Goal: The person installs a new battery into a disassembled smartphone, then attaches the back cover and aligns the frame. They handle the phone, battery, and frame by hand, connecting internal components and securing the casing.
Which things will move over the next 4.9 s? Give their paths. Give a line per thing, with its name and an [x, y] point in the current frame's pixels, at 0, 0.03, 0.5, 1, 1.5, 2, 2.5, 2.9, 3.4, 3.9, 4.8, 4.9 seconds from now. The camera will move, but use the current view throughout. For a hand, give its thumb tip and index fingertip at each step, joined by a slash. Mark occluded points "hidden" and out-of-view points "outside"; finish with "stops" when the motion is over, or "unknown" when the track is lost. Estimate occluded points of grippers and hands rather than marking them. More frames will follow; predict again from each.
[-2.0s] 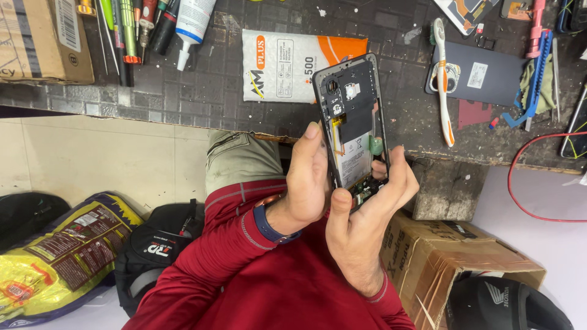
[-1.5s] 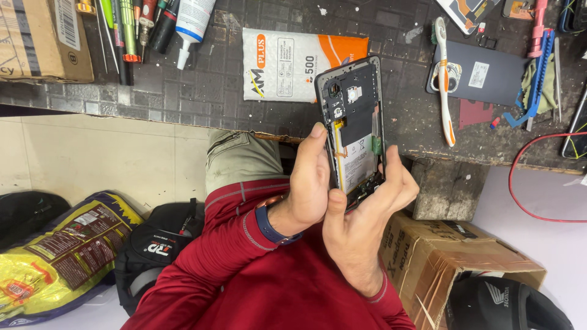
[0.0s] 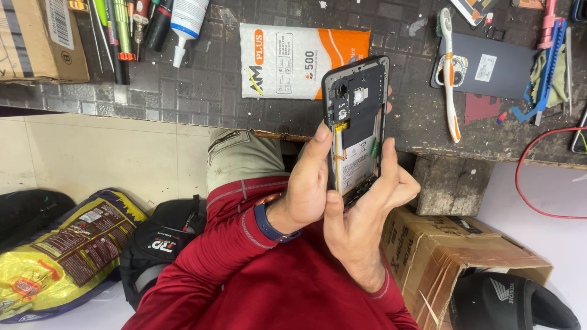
opened smartphone body with battery: [356, 139] [355, 140] [348, 151] [351, 153] [353, 152] [353, 150] [352, 128] [355, 126] [354, 122] [356, 117] [353, 116] [350, 114]
black phone midframe: [356, 126] [355, 127] [354, 140] [357, 143] [357, 140] [358, 136] [351, 119] [355, 121] [354, 117] [357, 112] [352, 111] [351, 112]
left hand: [322, 126]/[370, 100] [322, 126]/[369, 100] [313, 120]/[371, 119] [315, 122]/[373, 131] [319, 119]/[376, 130] [325, 113]/[377, 119] [331, 107]/[358, 78] [323, 114]/[358, 77] [328, 131]/[354, 84] [327, 131]/[360, 112] [314, 102]/[361, 105] [306, 103]/[353, 83]
right hand: [326, 192]/[397, 145] [327, 194]/[396, 145] [384, 103]/[405, 53] [367, 95]/[380, 82] [370, 92]/[381, 81] [376, 91]/[392, 68] [342, 167]/[365, 139] [346, 158]/[363, 138] [347, 149]/[361, 136] [349, 151]/[358, 142] [342, 149]/[353, 134] [343, 149]/[355, 140]

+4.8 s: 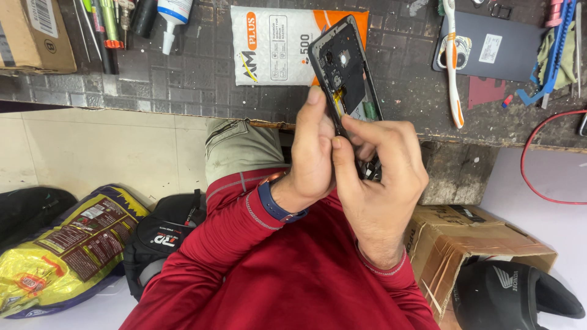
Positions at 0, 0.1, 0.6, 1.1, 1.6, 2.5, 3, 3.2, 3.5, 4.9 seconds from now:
opened smartphone body with battery: [352, 103] [349, 102] [329, 100] [331, 109] [337, 116] [337, 115] [337, 118] [334, 116] [335, 112] [313, 86]
black phone midframe: [350, 97] [349, 98] [420, 67] [420, 39] stops
small orange flex cable: [334, 144] [334, 144] [334, 144] [334, 144] [334, 144] [321, 118] [324, 121] [319, 120] [318, 118] [341, 65]
left hand: [311, 90]/[359, 91] [303, 91]/[351, 69] [288, 84]/[334, 49] [287, 77]/[340, 60] [299, 84]/[345, 65] [301, 83]/[341, 75] [304, 86]/[345, 82] [300, 83]/[343, 84] [295, 82]/[338, 76] [294, 77]/[308, 50]
right hand: [341, 137]/[352, 122] [342, 137]/[354, 128] [399, 119]/[416, 121] [359, 81]/[365, 73] [332, 101]/[330, 87] [331, 92]/[332, 82] [333, 87]/[331, 78] [332, 85]/[331, 75] [325, 123]/[315, 87] [355, 58]/[366, 53]

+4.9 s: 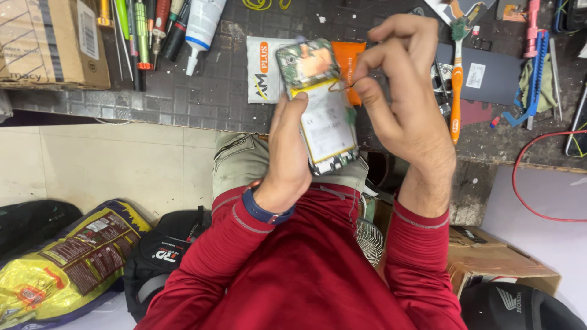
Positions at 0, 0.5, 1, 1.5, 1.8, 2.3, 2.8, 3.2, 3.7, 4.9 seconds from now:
opened smartphone body with battery: [317, 106] [295, 84] [299, 73] [280, 50] stops
black phone midframe: [438, 87] [438, 87] [438, 87] [438, 87] [438, 87] [438, 87] [438, 87] [438, 87] [406, 65] [365, 91]
small orange flex cable: [343, 87] [390, 91] [413, 111] [389, 133] [373, 146] [367, 154] [366, 164] [420, 172] [480, 168] [427, 110]
left hand: [300, 98]/[313, 75] [277, 90]/[270, 64] [284, 92]/[277, 67] [336, 140]/[292, 85] [366, 155]/[365, 128] [353, 156]/[355, 159] [358, 172]/[358, 175] [386, 141]/[392, 118] [394, 132]/[398, 122] [275, 68]/[327, 57]
right hand: [355, 81]/[365, 78] [408, 93]/[398, 93] [432, 119]/[427, 112] [414, 126]/[410, 130] [377, 140]/[387, 141] [378, 155]/[386, 146] [367, 173]/[375, 165] [434, 166]/[439, 164] [493, 175]/[488, 178] [437, 120]/[435, 120]

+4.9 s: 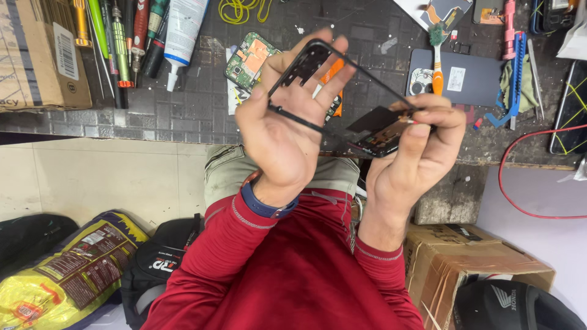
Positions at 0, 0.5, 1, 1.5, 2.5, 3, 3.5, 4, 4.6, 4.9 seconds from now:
black phone midframe: [344, 101] [333, 109] [337, 117] [334, 122] [328, 129] [330, 130] [328, 131] [323, 134] [327, 144] [342, 140]
small orange flex cable: [407, 116] [366, 133] [342, 147] [337, 152] [323, 159] [330, 164] [328, 167] [320, 164] stops
left hand: [254, 81]/[306, 68] [223, 110]/[313, 75] [220, 127]/[321, 87] [212, 145]/[318, 99] [213, 163]/[319, 109] [207, 162]/[310, 110] [211, 169]/[313, 116] [202, 158]/[296, 114] [203, 144]/[291, 123] [219, 123]/[327, 103]
right hand: [418, 126]/[418, 125] [374, 142]/[384, 140] [341, 154]/[355, 147] [340, 157]/[347, 154] [329, 162]/[329, 158] [326, 167]/[334, 157] [329, 166]/[334, 166] [327, 160]/[326, 168] [386, 194]/[451, 168] [399, 175]/[401, 160]

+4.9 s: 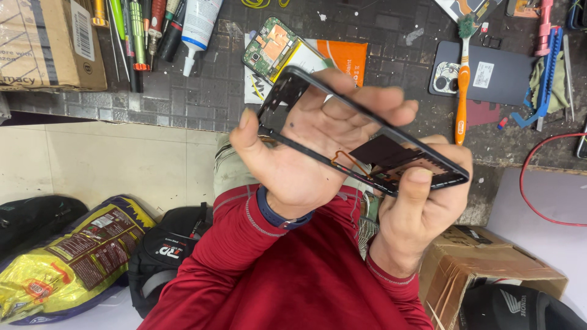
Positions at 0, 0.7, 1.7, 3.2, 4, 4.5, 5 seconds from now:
black phone midframe: [361, 134] [399, 142] [384, 156] [377, 149] [376, 147] [386, 128] [409, 109]
small orange flex cable: [349, 159] [382, 153] [372, 159] [367, 154] [366, 154] [370, 148] [388, 144]
left hand: [235, 110]/[347, 94] [376, 161]/[398, 135] [365, 153]/[393, 138] [362, 151]/[387, 139] [362, 161]/[385, 137] [363, 158]/[382, 129] [361, 177]/[349, 153]
right hand: [419, 173]/[420, 157] [436, 211]/[460, 190] [420, 214]/[449, 200] [411, 205]/[437, 194] [409, 204]/[436, 194] [415, 193]/[442, 179] [449, 171]/[459, 165]

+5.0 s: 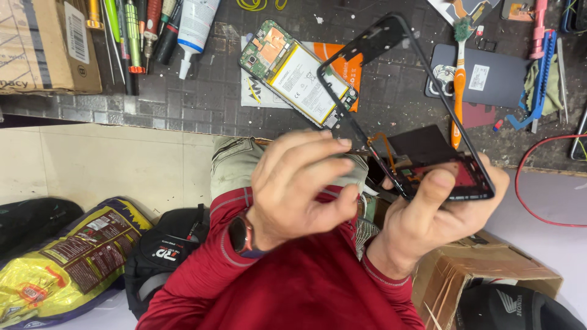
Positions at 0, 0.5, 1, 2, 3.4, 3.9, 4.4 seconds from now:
opened smartphone body with battery: [299, 75] [299, 75] [299, 75] [338, 72] [345, 86] [366, 91] [366, 91]
black phone midframe: [405, 112] [348, 135] [320, 136] [266, 108] [279, 111] [341, 113] [344, 114]
small orange flex cable: [385, 147] [385, 147] [385, 147] [267, 149] [273, 141] [334, 139] [339, 135]
white and orange battery packet: [302, 75] [302, 75] [302, 75] [334, 77] [343, 84] stops
left hand: [358, 179]/[346, 156] [316, 175]/[328, 168] [288, 167]/[292, 164] [269, 166]/[272, 160] [269, 160]/[277, 153] [326, 157]/[327, 153] [334, 154]/[335, 144]
right hand: [445, 174]/[456, 168] [392, 155]/[392, 161] [440, 163]/[387, 133] [342, 112]/[372, 56] [337, 116]/[357, 60] [400, 137]/[396, 122] [404, 121]/[398, 109]

